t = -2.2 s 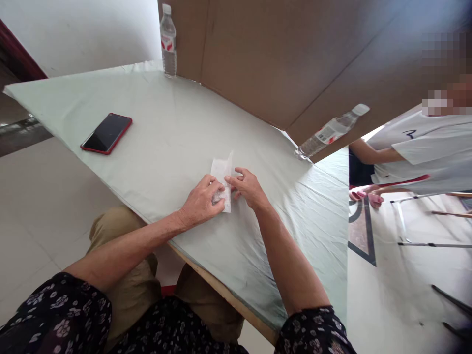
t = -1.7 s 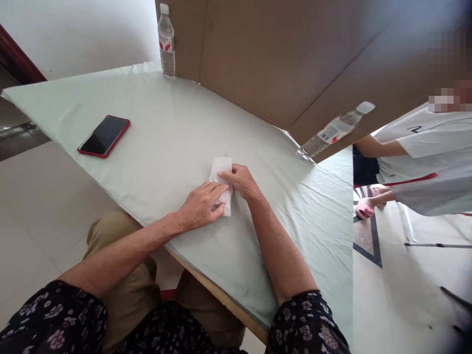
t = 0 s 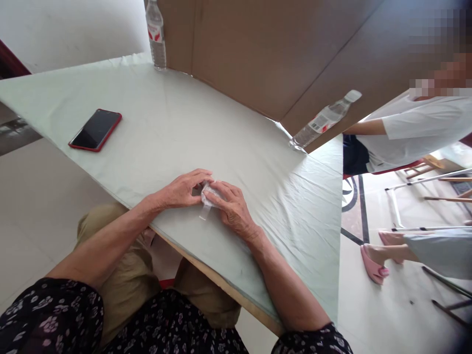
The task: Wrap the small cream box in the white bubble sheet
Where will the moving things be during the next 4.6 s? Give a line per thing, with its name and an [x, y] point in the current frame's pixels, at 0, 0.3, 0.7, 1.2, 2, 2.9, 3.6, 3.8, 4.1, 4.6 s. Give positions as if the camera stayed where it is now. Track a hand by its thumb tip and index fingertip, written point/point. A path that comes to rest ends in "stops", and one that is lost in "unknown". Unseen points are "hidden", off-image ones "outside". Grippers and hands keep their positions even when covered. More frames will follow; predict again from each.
small cream box with red logo: hidden hidden [213, 199] [213, 198] [210, 183] [211, 181] stops
white bubble wrap sheet: [208, 198] [209, 194] [214, 193] [215, 190] [210, 183] stops
left hand: [205, 194]/[213, 184] [206, 194]/[210, 185] [209, 188]/[205, 190] [211, 195]/[219, 182] [207, 176]/[208, 179] [204, 188]/[209, 167] [205, 189]/[208, 162] [206, 193]/[203, 161] [201, 189]/[202, 166] [202, 190]/[203, 163]
right hand: [219, 201]/[202, 195] [220, 200]/[204, 192] [213, 204]/[220, 175] [225, 185]/[223, 174] [215, 176]/[212, 176] [213, 192]/[212, 179] [214, 190]/[223, 166] [213, 193]/[228, 162] [213, 194]/[226, 165] [218, 188]/[223, 168]

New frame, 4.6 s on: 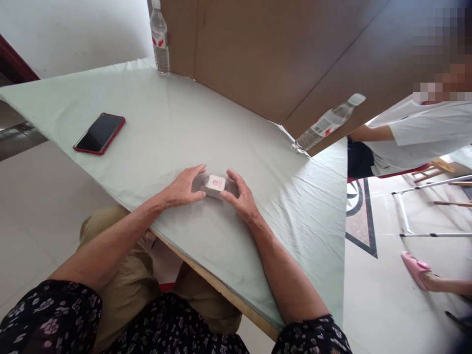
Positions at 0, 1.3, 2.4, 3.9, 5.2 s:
small cream box with red logo: [215, 185] [214, 192] [218, 199] [216, 193] [215, 193]
white bubble wrap sheet: [215, 185] [215, 188] [226, 184] [218, 180] [213, 192]
left hand: [203, 193]/[204, 166] [213, 190]/[210, 175] [215, 210]/[215, 197] [205, 189]/[204, 189] [195, 190]/[179, 198]
right hand: [219, 192]/[224, 171] [222, 173]/[218, 176] [239, 170]/[245, 158] unknown

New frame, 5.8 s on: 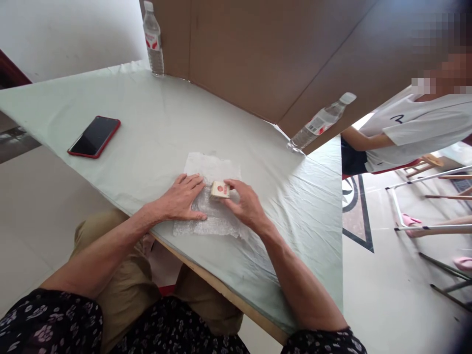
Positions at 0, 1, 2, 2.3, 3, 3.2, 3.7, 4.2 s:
small cream box with red logo: [220, 191] [262, 192] [261, 192] [226, 182] [212, 189] stops
left hand: [206, 216]/[206, 184] [200, 209]/[200, 176] [200, 207]/[205, 177] [200, 207]/[205, 174] [199, 208]/[205, 176] [199, 207]/[205, 177] [197, 192]/[204, 182] [199, 199]/[201, 192]
right hand: [224, 197]/[224, 181] [212, 221]/[218, 191] [261, 196]/[263, 186] [228, 191]/[227, 176] [214, 197]/[211, 181] [215, 198]/[214, 178] [217, 226]/[213, 228] [222, 223]/[218, 225]

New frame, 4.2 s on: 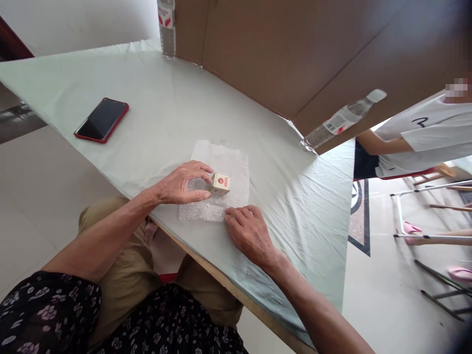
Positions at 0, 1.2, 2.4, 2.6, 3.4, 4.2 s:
white bubble wrap sheet: [216, 183] [221, 173] [219, 173] [217, 172] [221, 169] [228, 177]
left hand: [210, 194]/[212, 187] [221, 181]/[215, 186] [196, 176]/[193, 169] [195, 177]/[188, 166] [203, 183]/[201, 182] [220, 188]/[221, 187]
right hand: [230, 220]/[227, 221] [235, 177]/[235, 183] [220, 192]/[214, 187] [220, 190]/[214, 185] [216, 189]/[213, 186] [243, 192]/[237, 175]

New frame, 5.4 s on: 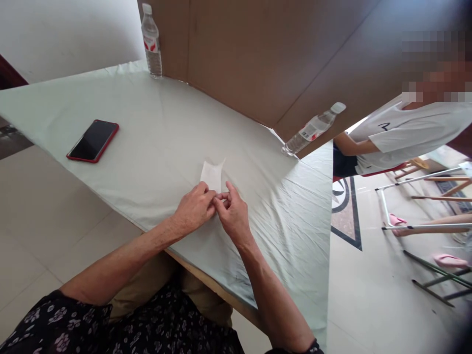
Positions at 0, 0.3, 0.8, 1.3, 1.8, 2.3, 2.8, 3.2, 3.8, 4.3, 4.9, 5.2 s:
white bubble wrap sheet: [212, 181] [212, 181] [214, 187] [213, 187] [213, 186] [214, 185] [216, 185] [209, 206] [213, 200] [210, 191] stops
left hand: [212, 203]/[214, 199] [209, 202]/[208, 184] [211, 202]/[214, 186] [211, 203]/[218, 196] [212, 203]/[222, 194] [212, 203]/[223, 193] [209, 201]/[213, 194] [208, 202]/[210, 192] [212, 198]/[207, 199] [210, 197]/[206, 171] stops
right hand: [216, 198]/[223, 181] [218, 208]/[214, 186] [225, 197]/[223, 179] [227, 183]/[227, 174] [213, 175]/[216, 177] [215, 172]/[217, 174] [219, 175]/[220, 176] [218, 210]/[208, 206] [218, 195]/[212, 194] [216, 189]/[217, 176] [211, 195]/[206, 189] [216, 196]/[220, 173]

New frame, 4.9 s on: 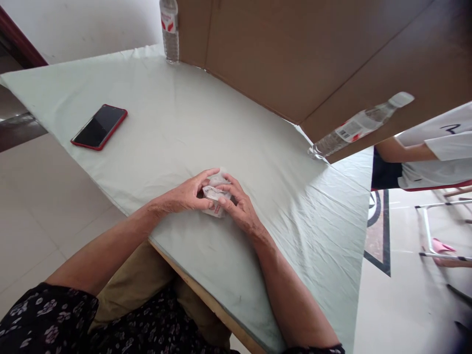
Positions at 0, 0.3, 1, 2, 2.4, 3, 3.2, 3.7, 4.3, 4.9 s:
small cream box with red logo: [215, 205] [216, 204] [216, 202] [212, 194] [217, 191] [223, 187] [223, 187] [218, 192] [217, 193] [214, 209]
white bubble wrap sheet: [216, 195] [218, 193] [217, 194] [210, 194] [216, 191] [221, 187] [221, 187] [218, 192] [217, 193] [227, 199]
left hand: [213, 204]/[220, 170] [214, 201]/[219, 170] [216, 197]/[217, 171] [211, 186]/[217, 175] [207, 179]/[212, 167] [195, 199]/[194, 179] [190, 202]/[189, 178] [209, 204]/[220, 169] [207, 202]/[222, 168] [219, 215]/[228, 175]
right hand: [219, 198]/[214, 190] [224, 200]/[232, 173] [228, 186]/[228, 174] [219, 204]/[217, 197] [215, 200]/[224, 174] [217, 202]/[235, 168] [220, 200]/[231, 169] [218, 203]/[225, 175] [223, 190]/[219, 193] [261, 172]/[255, 175]

